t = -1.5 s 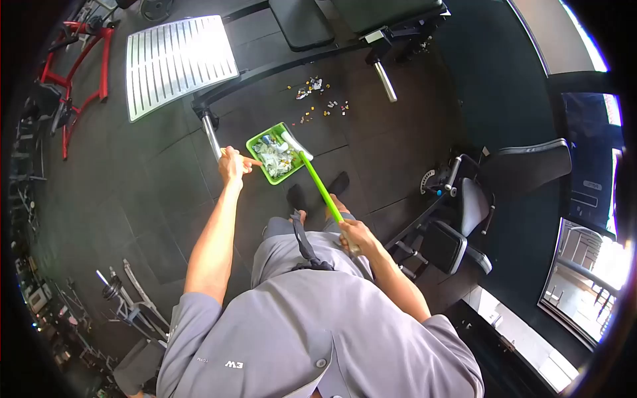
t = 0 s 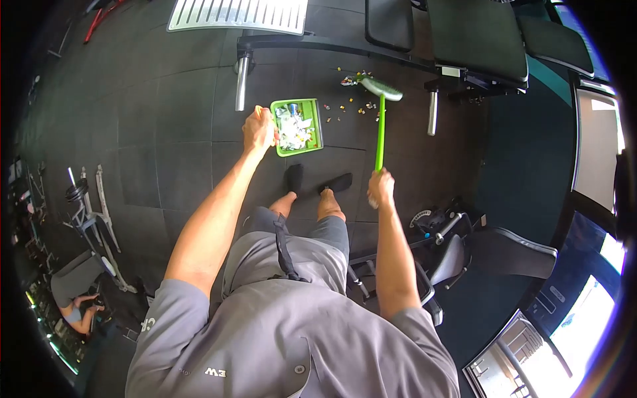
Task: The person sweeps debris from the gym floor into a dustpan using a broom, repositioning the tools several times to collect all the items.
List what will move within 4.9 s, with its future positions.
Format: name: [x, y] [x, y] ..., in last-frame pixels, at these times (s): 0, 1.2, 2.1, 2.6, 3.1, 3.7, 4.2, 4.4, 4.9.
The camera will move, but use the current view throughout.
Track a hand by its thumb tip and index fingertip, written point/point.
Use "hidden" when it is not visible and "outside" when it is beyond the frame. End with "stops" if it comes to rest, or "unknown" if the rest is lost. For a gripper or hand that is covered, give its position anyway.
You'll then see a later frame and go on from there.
green broom: [381, 124] [420, 159] [432, 179] [419, 189] [372, 191] [338, 193] [371, 182] [344, 182] [355, 168]
green dustpan with orange handle: [296, 127] [332, 122] [354, 134] [350, 136] [324, 140] [304, 142] [301, 139] [300, 139] [295, 139]
left hand: [267, 109]/[271, 117] [272, 105]/[277, 116] [280, 110]/[286, 122] [282, 109]/[287, 120] [282, 110]/[288, 123] [272, 109]/[279, 124] [269, 106]/[276, 121] stops
right hand: [375, 169]/[376, 176] [424, 210]/[419, 207] [421, 215]/[416, 217] [417, 235]/[410, 235] [366, 226]/[361, 231] [331, 224]/[329, 225] [360, 224]/[354, 227] [334, 219]/[329, 223] [345, 207]/[341, 214]

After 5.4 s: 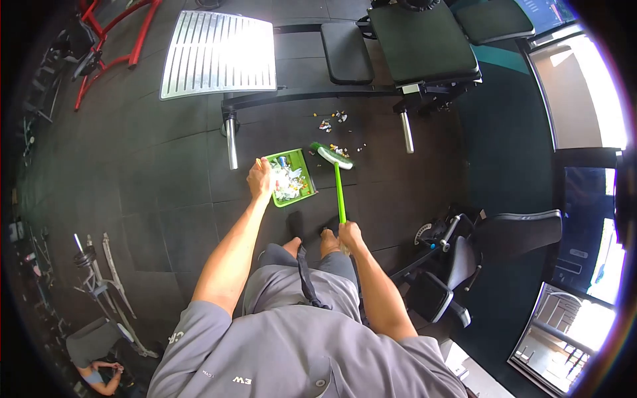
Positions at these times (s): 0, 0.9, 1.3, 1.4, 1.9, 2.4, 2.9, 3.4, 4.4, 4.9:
green broom: [338, 185] [330, 213] [374, 215] [369, 221] [368, 228] [377, 224] [316, 181] [276, 204] [321, 199] [326, 171]
green dustpan with orange handle: [289, 178] [286, 183] [292, 185] [297, 185] [292, 183] [292, 176] [232, 217] [223, 218] [275, 183] [281, 174]
left hand: [265, 157]/[271, 167] [258, 157]/[265, 168] [260, 160]/[266, 172] [261, 157]/[267, 169] [230, 181]/[235, 187] [212, 248]/[223, 248] [194, 266]/[207, 264] [180, 236]/[192, 236] [232, 170]/[241, 182] [241, 154]/[253, 166]
right hand: [340, 223]/[342, 228] [359, 263]/[353, 266] [373, 253]/[369, 255] [367, 253]/[363, 257] [386, 282]/[381, 279] [391, 263]/[389, 267] [345, 225]/[346, 228] [313, 235]/[317, 235] [351, 255]/[347, 254] [348, 208]/[350, 212]

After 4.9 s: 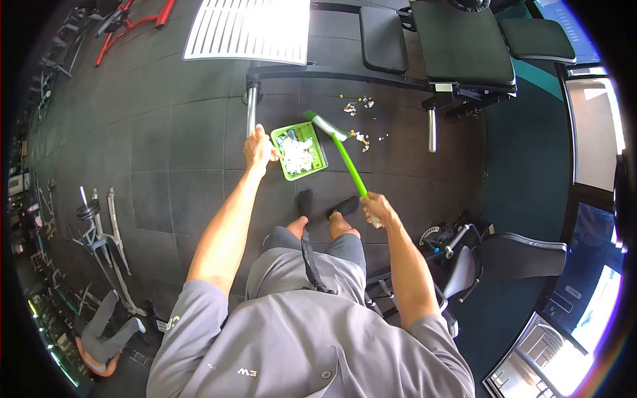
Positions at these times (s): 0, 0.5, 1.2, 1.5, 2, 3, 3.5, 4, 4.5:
green broom: [345, 156] [358, 163] [360, 180] [344, 189] [338, 191] [443, 187] [423, 194] [436, 176] [434, 188]
green dustpan with orange handle: [298, 151] [297, 152] [295, 153] [298, 151] [307, 155] [378, 163] [402, 164] [402, 163] [392, 163]
left hand: [258, 124]/[270, 140] [264, 124]/[273, 138] [259, 125]/[269, 141] [261, 123]/[268, 136] [262, 124]/[269, 138] [320, 160]/[327, 172] [366, 151]/[369, 162] [373, 148]/[374, 160] [369, 148]/[369, 159]
right hand: [362, 198]/[362, 202] [366, 214]/[366, 215] [348, 214]/[346, 216] [343, 232]/[341, 232] [341, 228]/[340, 230] [433, 228]/[429, 231] [423, 234]/[421, 240] [436, 214]/[434, 220] [444, 235]/[442, 240]

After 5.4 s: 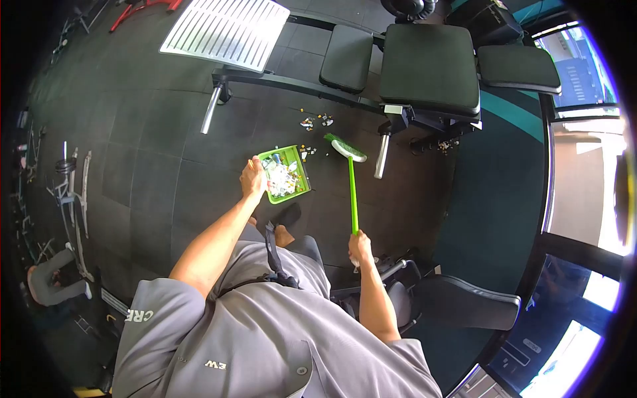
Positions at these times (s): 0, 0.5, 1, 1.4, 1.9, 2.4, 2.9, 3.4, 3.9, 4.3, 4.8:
green broom: [352, 185] [325, 218] [351, 221] [335, 222] [281, 207] [302, 185] [274, 185] [270, 183] [284, 173] [253, 195] [261, 210]
green dustpan with orange handle: [283, 175] [281, 175] [273, 171] [249, 156] [216, 159] [208, 151] [205, 148] [205, 152] [200, 157] [194, 158] [201, 159]
left hand: [256, 156]/[263, 168] [251, 156]/[260, 169] [161, 209]/[174, 212] [155, 174]/[167, 181] [181, 133]/[188, 144] [187, 126]/[195, 141] [187, 124]/[195, 139] [183, 128]/[191, 142] [182, 130]/[190, 144] [180, 129]/[187, 144] [186, 128]/[193, 142]
right hand: [353, 234]/[352, 238] [337, 275]/[335, 275] [350, 274]/[345, 275] [331, 268]/[327, 268] [272, 241]/[269, 245] [291, 223]/[289, 228] [273, 235]/[270, 239] [269, 226]/[276, 229] [280, 219]/[285, 223] [261, 243]/[258, 246] [261, 247]/[260, 250]

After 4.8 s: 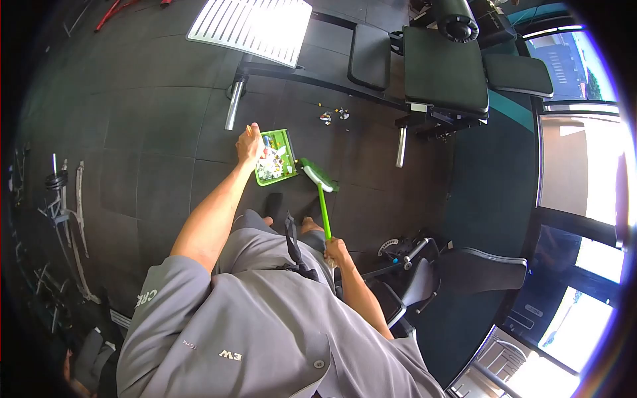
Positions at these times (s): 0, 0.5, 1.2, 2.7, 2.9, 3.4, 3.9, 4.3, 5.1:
green broom: [323, 205] [342, 196] [343, 214] [370, 216] [374, 226] [375, 222] [391, 151] [380, 145] [372, 120]
green dustpan with orange handle: [274, 157] [282, 159] [299, 169] [294, 169] [305, 164] [322, 154] [354, 128] [356, 112] [353, 96]
left hand: [255, 124]/[260, 139] [256, 124]/[261, 139] [241, 134]/[243, 148] [171, 168]/[184, 178] [189, 155]/[199, 164] [253, 131]/[261, 143] [310, 96]/[312, 110] [318, 87]/[320, 100] [317, 83]/[320, 97]
right hand: [328, 240]/[325, 244] [340, 233]/[337, 235] [334, 250]/[329, 248] [370, 273]/[364, 273] [370, 271]/[366, 274] [362, 269]/[359, 266] [384, 194]/[386, 192] [387, 191]/[392, 182] [387, 164]/[388, 157]

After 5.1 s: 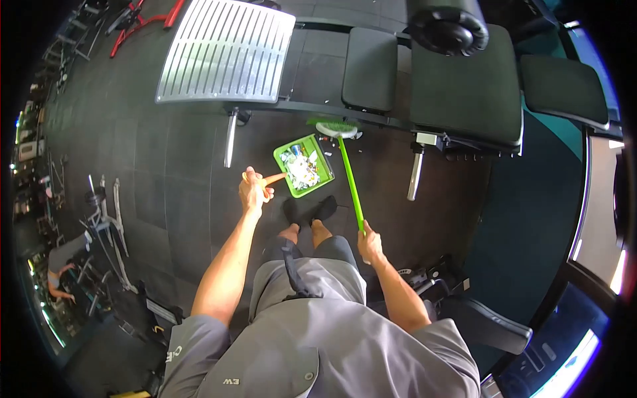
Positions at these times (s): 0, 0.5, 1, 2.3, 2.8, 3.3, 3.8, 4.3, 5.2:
green broom: [350, 173] [319, 134] [322, 129] [340, 192] [340, 191] [376, 163] [359, 166] [340, 191] [357, 182]
green dustpan with orange handle: [303, 166] [305, 150] [307, 155] [310, 208] [306, 200] [309, 193] [310, 194] [303, 194] [276, 204]
left hand: [249, 166]/[260, 176] [250, 173]/[259, 182] [255, 172]/[262, 181] [208, 211]/[219, 218] [207, 209]/[218, 215] [210, 203]/[221, 211] stops
right hand: [361, 231]/[366, 220] [332, 177]/[337, 169] [335, 179]/[341, 169] [331, 241]/[336, 234] [327, 242]/[335, 234] [364, 193]/[363, 193] [348, 206]/[352, 203] [329, 247]/[336, 239] [358, 224]/[360, 226]

